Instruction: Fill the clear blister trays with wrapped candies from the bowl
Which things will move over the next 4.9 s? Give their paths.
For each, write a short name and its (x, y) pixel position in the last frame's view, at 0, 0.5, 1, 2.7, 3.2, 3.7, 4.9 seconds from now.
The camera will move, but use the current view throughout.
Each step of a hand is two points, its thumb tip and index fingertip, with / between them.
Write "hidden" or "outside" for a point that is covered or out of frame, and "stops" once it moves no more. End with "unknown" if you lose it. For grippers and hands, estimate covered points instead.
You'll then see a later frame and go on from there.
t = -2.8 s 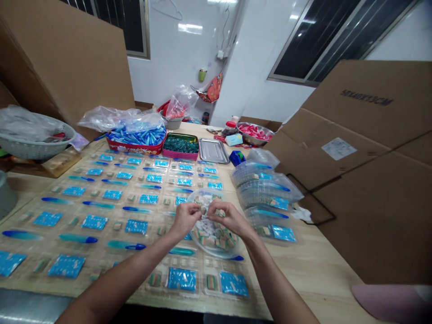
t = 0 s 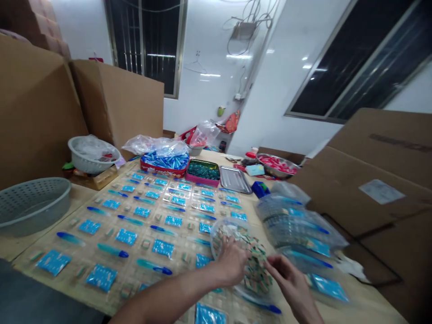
clear bowl of wrapped candies: (244, 259) (242, 258) (240, 255) (128, 246) (144, 253) (148, 254) (153, 273)
left hand: (245, 270)/(248, 261) (243, 272)/(250, 258) (211, 232)/(207, 225) unknown
right hand: (263, 262)/(267, 264) (259, 265)/(263, 265) (268, 263)/(274, 265) (156, 259)/(153, 255) unknown

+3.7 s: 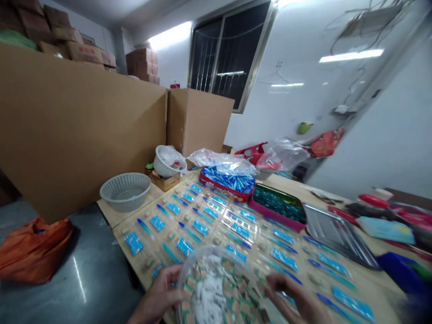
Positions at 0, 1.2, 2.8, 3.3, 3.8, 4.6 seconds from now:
clear bowl of wrapped candies: (221, 290) (226, 319) (237, 180) stops
left hand: (189, 294)/(194, 269) (192, 294)/(199, 270) (233, 182)/(227, 180) (262, 217)/(255, 208) (286, 284)/(282, 256) outside

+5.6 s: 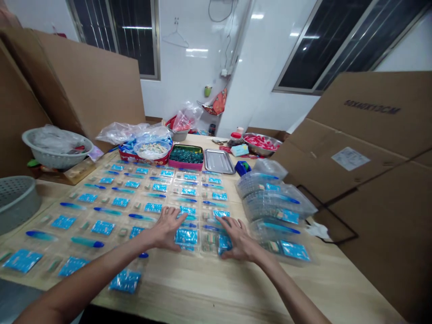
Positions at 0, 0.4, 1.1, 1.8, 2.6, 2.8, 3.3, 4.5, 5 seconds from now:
clear blister tray with blue pen: (219, 238) (228, 254) (226, 250) stops
clear blister tray with blue pen: (181, 232) (182, 250) (180, 245) stops
clear blister tray with blue pen: (215, 193) (215, 193) (214, 193) (213, 175) (211, 168) (210, 160) (216, 164) (227, 180) (229, 190)
clear blister tray with blue pen: (184, 188) (184, 188) (184, 208) (186, 189) (188, 190) (189, 189) (189, 190) (185, 188) (185, 188)
left hand: (177, 253)/(188, 216) (185, 249)/(190, 214) (187, 222)/(191, 200) (183, 200)/(194, 182) (186, 203)/(195, 180) (187, 203)/(196, 180) (187, 203)/(197, 182) (212, 188)/(208, 187) (215, 199)/(210, 195)
right hand: (223, 257)/(216, 218) (222, 249)/(216, 218) (221, 228)/(212, 199) (216, 204)/(209, 180) (218, 199)/(211, 175) (214, 184)/(210, 163) (214, 187)/(210, 168) (222, 206)/(220, 179) (219, 209)/(226, 186)

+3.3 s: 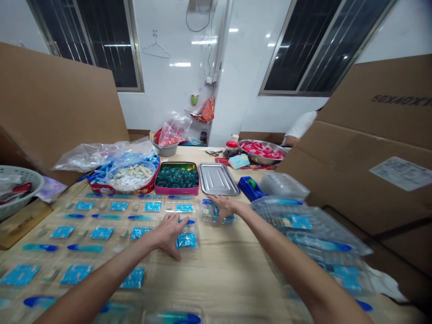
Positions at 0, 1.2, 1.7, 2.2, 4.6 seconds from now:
clear blister tray with blue pen: (217, 212) (248, 272) outside hidden hidden
left hand: (179, 262)/(190, 220) (214, 241)/(207, 233) (221, 253)/(212, 242) (224, 272)/(218, 260) (357, 323)/(306, 278)
right hand: (216, 225)/(206, 194) (231, 259)/(223, 214) (229, 272)/(232, 226) (253, 272)/(257, 254) outside/(363, 312)

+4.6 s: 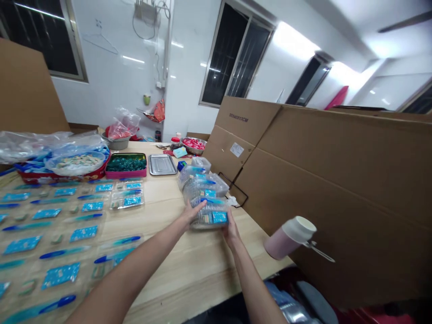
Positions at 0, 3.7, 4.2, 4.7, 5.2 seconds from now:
clear blister tray with blue pen: (120, 263) (120, 263) (116, 272) (121, 259) (127, 208)
clear blister tray with blue pen: (211, 213) hidden (171, 173) stops

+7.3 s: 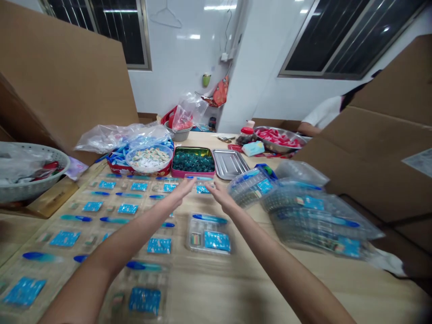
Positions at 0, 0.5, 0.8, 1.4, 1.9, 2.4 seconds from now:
clear blister tray with blue pen: (200, 187) (211, 234) stops
clear blister tray with blue pen: outside outside outside outside (135, 301) (147, 249)
right hand: (206, 184)/(210, 181) (220, 243)/(227, 224) (203, 304)/(213, 258) outside outside/(136, 269) (156, 275)/(145, 227)

